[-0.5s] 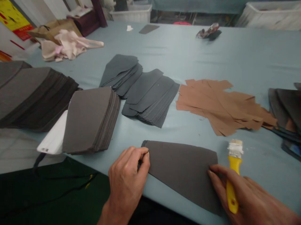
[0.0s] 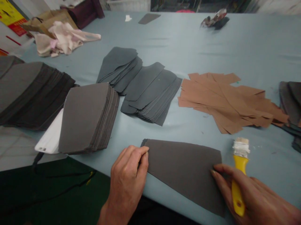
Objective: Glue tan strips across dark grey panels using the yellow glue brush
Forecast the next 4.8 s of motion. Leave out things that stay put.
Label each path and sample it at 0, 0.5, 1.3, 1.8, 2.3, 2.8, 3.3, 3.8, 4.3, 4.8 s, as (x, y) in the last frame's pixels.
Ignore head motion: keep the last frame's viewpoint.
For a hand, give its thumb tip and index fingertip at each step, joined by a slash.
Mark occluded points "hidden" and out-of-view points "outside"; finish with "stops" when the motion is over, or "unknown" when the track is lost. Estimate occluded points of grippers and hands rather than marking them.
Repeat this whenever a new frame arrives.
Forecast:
yellow glue brush: (239, 173) (239, 172) (240, 172) (241, 172) (241, 169) (227, 166) (223, 158) (225, 163) (221, 162) (224, 163)
dark grey tapered panel: (184, 171) (183, 170) (183, 168) (179, 165) stops
left hand: (144, 153)/(149, 152) (143, 153)/(148, 151) (185, 170)/(193, 162) (189, 173)/(194, 157) (188, 172)/(194, 157) (187, 172)/(194, 157) (187, 172)/(194, 157) (187, 172)/(194, 157) (204, 174)/(206, 151) (198, 177)/(187, 144)
right hand: (213, 184)/(215, 170) (217, 182)/(217, 170) (221, 174)/(217, 168) (222, 174)/(217, 168) (215, 175)/(214, 169) (210, 173)/(204, 167) (210, 166)/(205, 162) (208, 171)/(204, 163) (212, 172)/(203, 162) (208, 173)/(205, 165)

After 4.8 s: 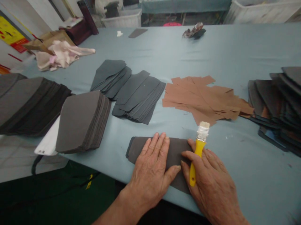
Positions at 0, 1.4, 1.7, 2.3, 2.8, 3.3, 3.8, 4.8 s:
yellow glue brush: (198, 153) (188, 147) (194, 150) (194, 150) (193, 150) (195, 151) stops
left hand: (177, 166)/(168, 139) (154, 158)/(148, 138) (157, 158)/(149, 137) (171, 159)/(165, 135) (126, 143)/(121, 124) (134, 164)/(138, 157) (134, 162)/(138, 156) (132, 166)/(136, 161)
right hand: (185, 162)/(184, 156) (165, 180)/(171, 149) (170, 182)/(177, 150) (168, 182)/(176, 151) (170, 179)/(177, 151) (172, 179)/(177, 152) (174, 174)/(178, 152) (175, 175)/(179, 154)

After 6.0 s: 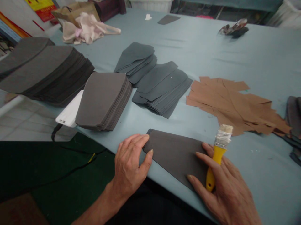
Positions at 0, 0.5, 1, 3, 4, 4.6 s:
left hand: (148, 148)/(149, 137) (149, 148)/(150, 138) (149, 148)/(150, 138) (148, 147)/(153, 142) (149, 131)/(152, 130) (150, 129)/(151, 133)

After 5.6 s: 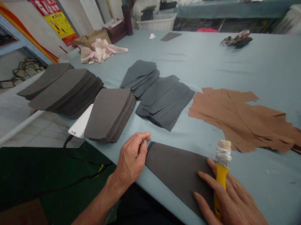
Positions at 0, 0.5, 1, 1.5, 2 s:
yellow glue brush: (221, 178) (222, 178) (264, 182) (206, 177) (179, 159)
left hand: (144, 141)/(151, 137) (144, 141)/(154, 139) (193, 207)/(190, 178) outside/(196, 175) (210, 221)/(199, 170)
right hand: (198, 195)/(200, 174) (198, 195)/(201, 173) (209, 197)/(223, 171) (214, 172)/(192, 166) (170, 149)/(172, 158)

